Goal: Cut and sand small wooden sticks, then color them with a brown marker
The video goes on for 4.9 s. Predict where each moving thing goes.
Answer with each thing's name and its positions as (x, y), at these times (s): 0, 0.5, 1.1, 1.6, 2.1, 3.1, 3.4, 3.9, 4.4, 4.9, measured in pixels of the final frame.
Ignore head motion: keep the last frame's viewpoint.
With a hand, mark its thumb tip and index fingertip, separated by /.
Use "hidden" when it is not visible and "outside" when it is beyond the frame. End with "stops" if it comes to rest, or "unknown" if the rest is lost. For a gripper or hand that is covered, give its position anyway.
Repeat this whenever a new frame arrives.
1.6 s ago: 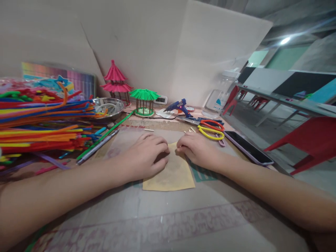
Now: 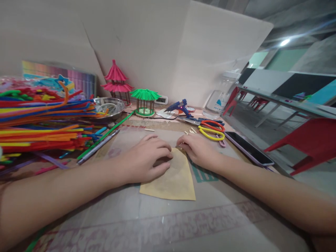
right hand: (182, 144)/(177, 146) (179, 145)/(179, 149) (176, 149)/(177, 153) (177, 148)/(178, 151) (176, 148)/(177, 151) (176, 149)/(177, 152) (175, 149)/(177, 152) (175, 150)/(177, 153) (174, 152)/(176, 154) (175, 149)/(177, 152)

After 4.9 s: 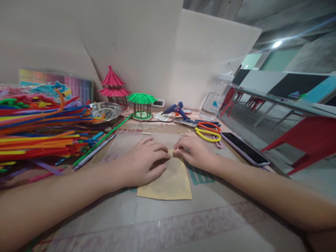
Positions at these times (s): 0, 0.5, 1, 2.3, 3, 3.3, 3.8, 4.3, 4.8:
small wooden stick: hidden hidden hidden (169, 152) (170, 157) (170, 154) (171, 155) (169, 150) (174, 159)
left hand: (165, 166)/(169, 162) (164, 165)/(169, 162) (165, 165)/(170, 162) (169, 155)/(166, 154) (172, 154)/(169, 163) (171, 154)/(168, 161) (173, 155)/(170, 159) (170, 152)/(166, 155) (174, 163)/(174, 169)
right hand: (172, 152)/(174, 154) (171, 153)/(173, 156) (172, 152)/(174, 154) (171, 154)/(172, 150) (166, 162)/(167, 171) (168, 161)/(168, 167) (169, 159)/(167, 169) (172, 151)/(170, 153) (172, 152)/(172, 156)

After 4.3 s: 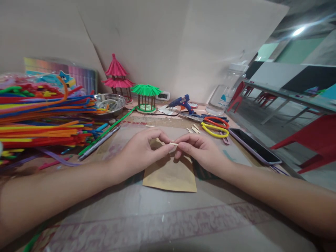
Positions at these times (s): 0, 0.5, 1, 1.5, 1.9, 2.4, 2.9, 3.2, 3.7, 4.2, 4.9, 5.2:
small wooden stick: (174, 144) (179, 153) (178, 154) (177, 151) (179, 149) (182, 145) (184, 141) (195, 125) hidden hidden hidden hidden
small wooden stick: (150, 126) (150, 126) (150, 126) (150, 126) (150, 126) (150, 126) (151, 127) (152, 127) (158, 128) (181, 145) stops
left hand: (175, 146)/(171, 149) (179, 157)/(179, 163) (179, 159)/(178, 165) (171, 159)/(171, 153) (171, 159)/(171, 154) (171, 159)/(170, 155) (166, 143)/(165, 142) (152, 129)/(153, 128) (158, 129)/(158, 133) (179, 150)/(179, 139) (180, 153)/(182, 138) (180, 156)/(185, 141)
right hand: (177, 145)/(175, 147) (178, 146)/(177, 150) (176, 150)/(176, 153) (178, 145)/(178, 149) (179, 144)/(179, 148) (178, 145)/(179, 149) (185, 137)/(183, 143) (196, 126)/(190, 123) (189, 130)/(184, 126) (176, 149)/(172, 154) (177, 145)/(176, 153) (175, 152)/(176, 156)

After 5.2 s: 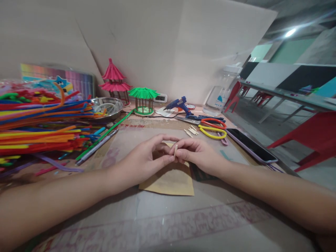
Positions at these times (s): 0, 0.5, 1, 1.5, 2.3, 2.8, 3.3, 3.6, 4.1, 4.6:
small wooden stick: (176, 149) (174, 149) (178, 145) (177, 153) hidden hidden hidden hidden hidden (179, 143)
left hand: (177, 158)/(182, 143) (173, 151)/(171, 156) (173, 153)/(169, 158) (168, 160)/(169, 153) (168, 160)/(168, 154) (168, 158)/(167, 153) (170, 170)/(173, 160) (170, 170)/(171, 160) (170, 170)/(171, 161) (170, 170)/(173, 155)
right hand: (172, 154)/(173, 158) (173, 153)/(173, 155) (178, 140)/(176, 144) (176, 149)/(178, 153) (177, 150)/(177, 154) (176, 149)/(177, 153) (177, 153)/(178, 158) (178, 152)/(179, 157) (178, 153)/(179, 157) (179, 142)/(179, 146)

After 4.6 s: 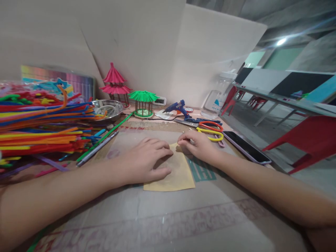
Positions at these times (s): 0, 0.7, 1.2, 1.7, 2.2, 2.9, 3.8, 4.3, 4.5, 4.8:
small wooden stick: (178, 145) hidden hidden hidden hidden (172, 153) (175, 155) (168, 145) (165, 142) (162, 138)
left hand: (169, 171)/(172, 157) (169, 172)/(173, 158) (170, 171)/(173, 157) (170, 171)/(173, 158) (170, 170)/(173, 157) (173, 155)/(172, 154) (177, 160)/(174, 162) (174, 156)/(172, 158) (169, 150)/(167, 152) (164, 141)/(167, 139)
right hand: (178, 144)/(178, 148) (178, 140)/(177, 143) (177, 143)/(177, 147) (177, 144)/(177, 147) (177, 145)/(177, 148) (169, 159)/(171, 160) (178, 149)/(174, 153) (172, 156)/(175, 156) (192, 131)/(191, 129) (200, 130)/(200, 127)

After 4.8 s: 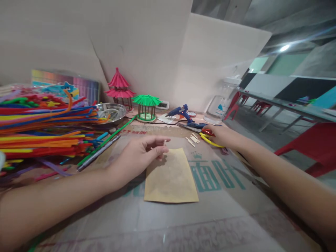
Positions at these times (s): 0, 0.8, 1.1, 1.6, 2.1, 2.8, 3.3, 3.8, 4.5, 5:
scissors with yellow and red handles: (205, 133) (195, 145) (192, 146) (189, 148) (188, 149) (189, 149) (190, 150) (188, 151) (194, 146) (188, 149)
left hand: (167, 147)/(170, 144) (163, 141)/(163, 144) (162, 142)/(163, 145) (159, 145)/(163, 146) (160, 146)/(164, 147) (159, 147)/(163, 149) (161, 148)/(165, 151) (162, 152)/(166, 153) (165, 146)/(168, 149) (163, 147)/(166, 149)
right hand: (204, 135)/(203, 132) (187, 153)/(188, 140) (183, 156)/(184, 143) (181, 162)/(182, 147) (180, 163)/(182, 147) (180, 163)/(184, 149) (183, 161)/(186, 150) (179, 165)/(184, 150) (183, 156)/(186, 140) (179, 164)/(182, 145)

